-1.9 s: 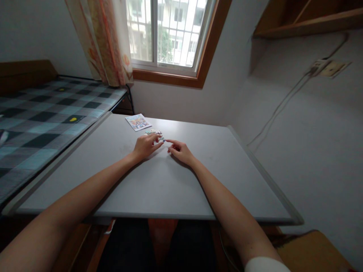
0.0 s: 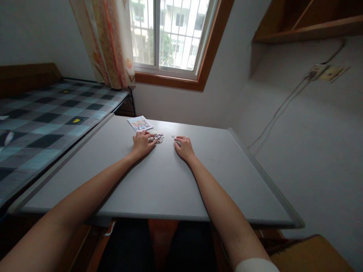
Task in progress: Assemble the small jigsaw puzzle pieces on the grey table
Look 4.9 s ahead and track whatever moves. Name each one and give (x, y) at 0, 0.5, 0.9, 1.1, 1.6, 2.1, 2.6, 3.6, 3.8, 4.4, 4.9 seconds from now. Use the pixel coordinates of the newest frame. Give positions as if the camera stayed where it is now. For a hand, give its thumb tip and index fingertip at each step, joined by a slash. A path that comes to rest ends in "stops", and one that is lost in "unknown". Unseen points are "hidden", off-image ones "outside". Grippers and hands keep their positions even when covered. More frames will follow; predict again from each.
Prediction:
left hand: (156, 140)/(154, 137) (157, 140)/(156, 138) (156, 141)/(154, 140) (156, 141)/(155, 139) (156, 141)/(155, 139) (156, 142)/(154, 139) (155, 142)/(154, 139) (161, 144)/(160, 140) (161, 144)/(161, 141) (162, 147)/(163, 144) (158, 140)/(159, 133)

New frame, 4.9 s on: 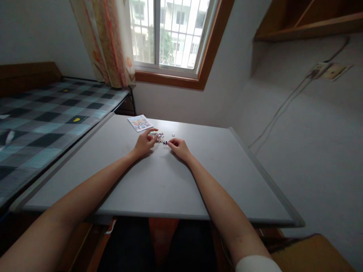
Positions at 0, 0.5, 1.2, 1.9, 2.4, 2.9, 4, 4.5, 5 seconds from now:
left hand: (158, 138)/(159, 132) (153, 139)/(157, 133) (162, 144)/(163, 143) stops

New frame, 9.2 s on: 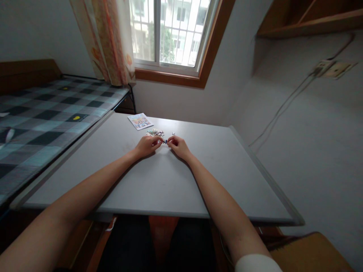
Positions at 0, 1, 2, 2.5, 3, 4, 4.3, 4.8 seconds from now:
small dark jigsaw piece: (166, 141) (166, 141) (159, 144) (158, 147) (159, 146) (164, 146) (164, 144) (168, 140)

